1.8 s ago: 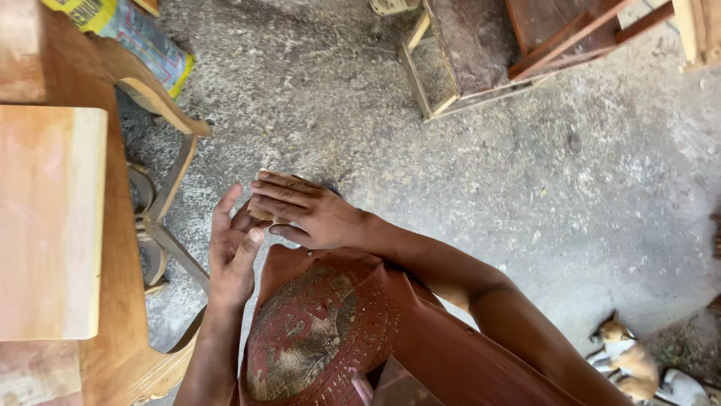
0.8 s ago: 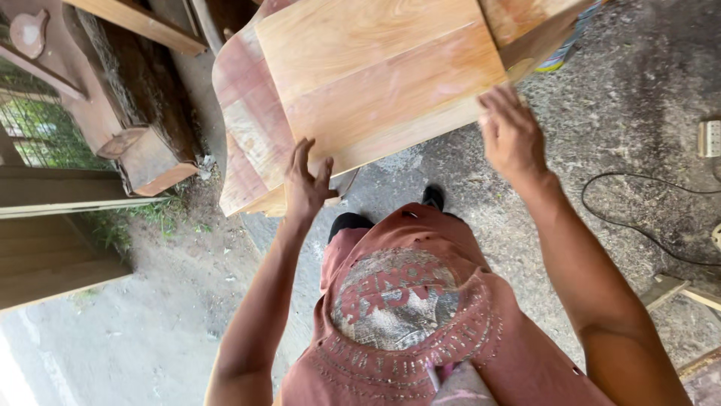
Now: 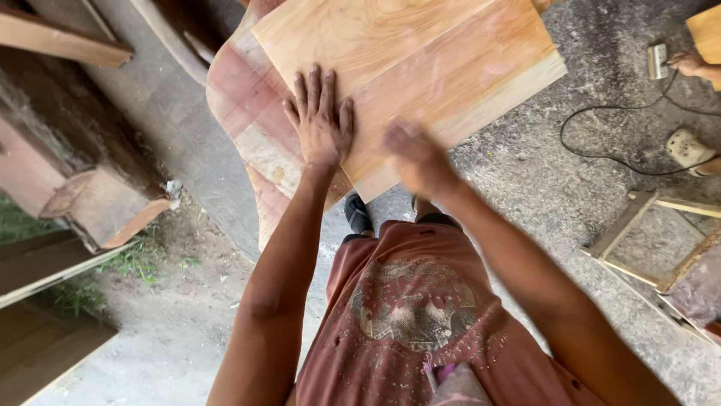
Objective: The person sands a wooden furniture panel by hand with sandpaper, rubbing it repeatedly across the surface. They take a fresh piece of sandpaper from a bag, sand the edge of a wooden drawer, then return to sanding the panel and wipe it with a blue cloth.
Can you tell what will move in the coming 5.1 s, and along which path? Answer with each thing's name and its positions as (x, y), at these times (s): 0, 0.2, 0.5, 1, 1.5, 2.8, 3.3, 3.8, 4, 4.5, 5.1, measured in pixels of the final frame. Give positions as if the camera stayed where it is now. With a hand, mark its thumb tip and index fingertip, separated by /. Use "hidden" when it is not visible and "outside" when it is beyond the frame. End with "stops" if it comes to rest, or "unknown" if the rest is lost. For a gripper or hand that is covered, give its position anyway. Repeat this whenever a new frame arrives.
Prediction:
rectangular light wooden panel: (408, 70) (407, 68) (399, 69) (405, 68) (394, 64) (370, 28) (375, 40) (394, 56) (395, 55) (374, 66) (370, 43)
small folded piece of sandpaper: (540, 62) (540, 60) (541, 57) (462, 86) (396, 110) hidden hidden (517, 50) (424, 79) (459, 17) outside
left hand: (348, 101)/(328, 71) (350, 101)/(330, 71) (349, 102)/(330, 72) (348, 102)/(329, 71) (345, 100)/(326, 70) (390, 75)/(365, 66) (388, 83)/(369, 71) (393, 82)/(377, 67) (396, 82)/(377, 66) (419, 149)/(406, 92) (430, 108)/(418, 55)
right hand: (417, 130)/(402, 114) (466, 81)/(460, 70) (489, 73)/(484, 57) (439, 105)/(432, 81) (419, 104)/(406, 87) (416, 143)/(406, 124) (425, 122)/(420, 96) (462, 70)/(465, 47) (424, 84)/(423, 62) (396, 37)/(382, 19) outside

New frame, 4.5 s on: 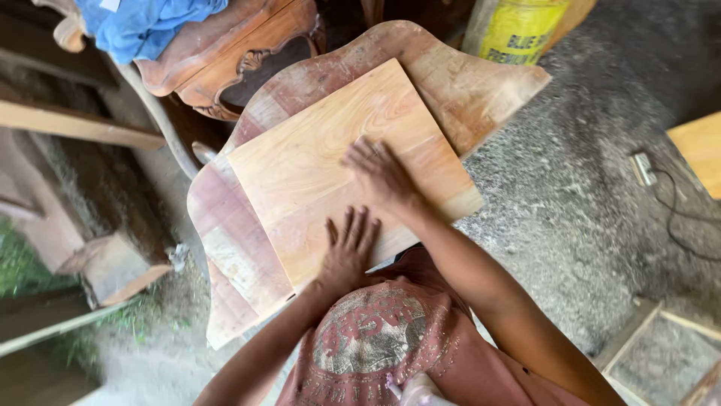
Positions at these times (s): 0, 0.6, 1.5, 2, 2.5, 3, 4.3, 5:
rectangular light wooden panel: (351, 177) (353, 150) (430, 137) (445, 117) (451, 124) (454, 125) (457, 122) (459, 120)
small folded piece of sandpaper: (409, 154) (446, 94) (550, 129) (610, 95) (493, 136) hidden hidden (491, 53)
left hand: (376, 259)/(365, 208) (379, 228)/(368, 185) (418, 201)/(446, 168) (467, 207)/(461, 163) (411, 140)/(402, 120) (414, 129)/(392, 105) (412, 130)/(390, 105) (403, 127)/(387, 104)
right hand: (355, 167)/(345, 152) (454, 101)/(442, 93) (549, 134)/(539, 127) (612, 103)/(609, 83) (487, 144)/(488, 124) (498, 134)/(501, 114) (471, 82)/(471, 61) (467, 62)/(469, 37)

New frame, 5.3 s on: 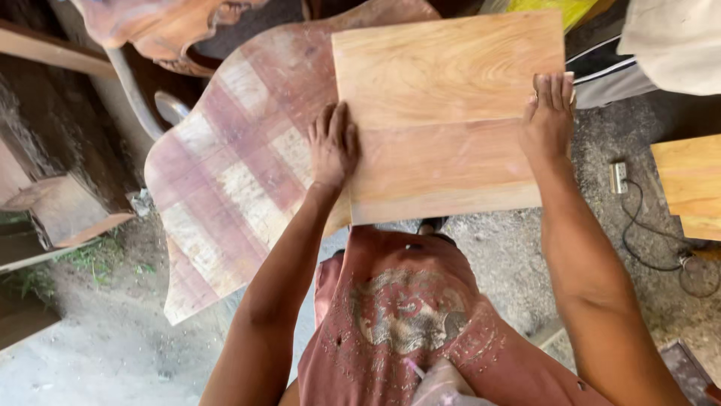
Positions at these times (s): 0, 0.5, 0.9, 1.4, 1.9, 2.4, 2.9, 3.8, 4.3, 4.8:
rectangular light wooden panel: (451, 118) (458, 121) (456, 111) (452, 118) (452, 125) (452, 133) (452, 134) (455, 131) (454, 131) (452, 136)
small folded piece of sandpaper: (559, 88) (490, 115) (437, 136) (355, 134) (424, 131) (358, 155) (423, 161) (368, 183) (413, 193) (350, 187)
left hand: (357, 120)/(348, 99) (344, 118)/(353, 95) (346, 121)/(360, 93) (351, 112)/(357, 99) (350, 111)/(357, 97) (358, 116)/(356, 91) (361, 116)/(355, 91) (361, 110)/(352, 88) stops
right hand: (467, 101)/(476, 70) (437, 155)/(426, 130) (404, 155)/(390, 138) (362, 169)/(351, 152) (388, 155)/(376, 136) (371, 183)/(361, 163) (395, 181)/(384, 164) (377, 214)/(366, 199) (393, 213)/(385, 201) (364, 217)/(355, 200)

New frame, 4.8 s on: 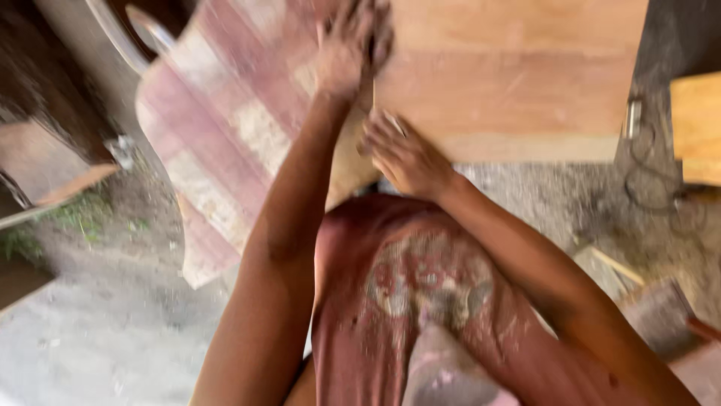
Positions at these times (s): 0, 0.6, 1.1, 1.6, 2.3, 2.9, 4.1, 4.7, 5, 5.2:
rectangular light wooden panel: (505, 62) (501, 60) (495, 54) (493, 57) (491, 56) (494, 52) (502, 39) (493, 42) (493, 43) (494, 52)
small folded piece of sandpaper: (383, 126) (398, 119) (411, 112) (472, 113) (557, 114) (471, 84) (541, 17) outside outside outside
left hand: (394, 29)/outside (389, 27)/outside (388, 25)/outside (384, 31)/(381, 2) (384, 33)/(382, 1) (383, 33)/(378, 5) (383, 28)/outside (467, 158)/(458, 98) (449, 151)/(449, 108) (475, 148)/(448, 99)
right hand: (398, 160)/(389, 141) (405, 143)/(393, 120) (454, 122)/(441, 105) (530, 136)/(525, 117) (545, 126)/(539, 107) (490, 95)/(493, 72) (485, 37)/outside outside outside outside

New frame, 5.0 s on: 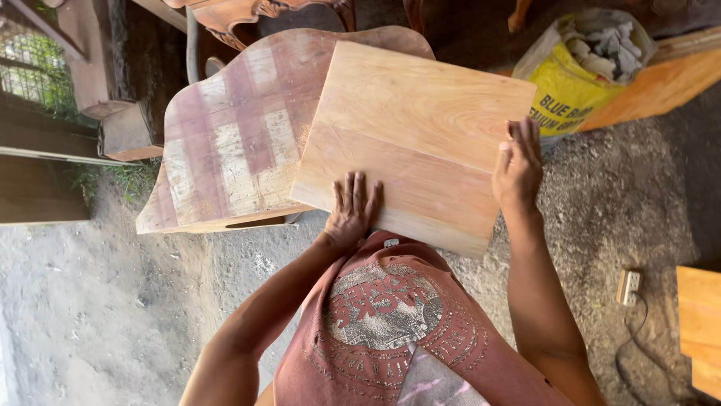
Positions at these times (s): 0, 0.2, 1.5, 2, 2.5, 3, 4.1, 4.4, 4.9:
rectangular light wooden panel: (412, 147) (411, 153) (417, 160) (414, 160) (408, 150) (400, 72) (317, 59) (347, 124) (359, 120)
small folded piece of sandpaper: (520, 131) (503, 108) (455, 108) (410, 78) (605, 206) (564, 194) (526, 224) (514, 209) (319, 182)
left hand: (375, 219)/(376, 183) (389, 221)/(379, 177) (360, 149)/(336, 119) (359, 147)/(334, 118) (384, 230)/(394, 188) (332, 79)/(324, 78) (266, 83)/(262, 58) (343, 196)/(351, 181) (320, 191)/(312, 173)
right hand: (510, 142)/(514, 122) (494, 120)/(497, 100) (456, 114)/(464, 95) (419, 88)/(415, 68) (604, 203)/(605, 193) (560, 202)/(564, 182) (524, 229)/(527, 211) (508, 215)/(510, 205) (325, 181)/(327, 175)

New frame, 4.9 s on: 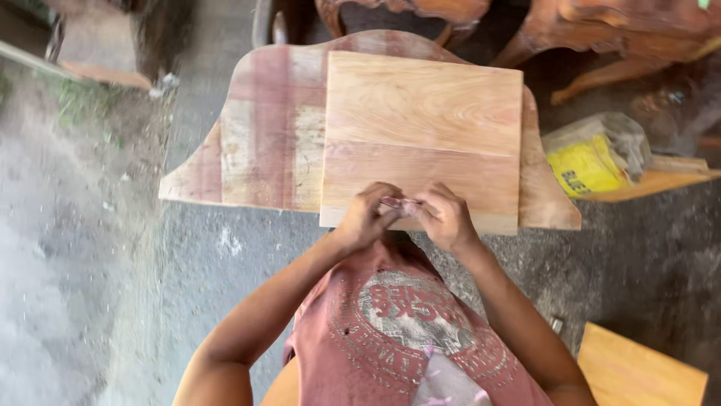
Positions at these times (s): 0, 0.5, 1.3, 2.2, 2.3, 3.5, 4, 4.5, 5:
rectangular light wooden panel: (421, 144) (421, 144) (431, 142) (427, 136) (423, 133) (425, 127) (429, 134) stops
small folded piece of sandpaper: (403, 204) (351, 206) (327, 146) (364, 150) (367, 149) (330, 149) (379, 146) (374, 128) (336, 119)
left hand: (401, 214)/(398, 192) (358, 219)/(355, 210) (325, 174)/(323, 166) (323, 175)/(322, 172) (322, 172)/(320, 171) (325, 166)/(316, 165) (332, 167)/(314, 160) (344, 170)/(327, 155) (343, 169)/(324, 154)
right hand: (412, 206)/(414, 199) (390, 186)/(377, 155) (344, 177)/(333, 157) (362, 172)/(346, 165) (363, 172)/(350, 162) (349, 177)/(334, 166) (366, 167)/(353, 154) (364, 149)/(355, 136) (357, 138)/(340, 132)

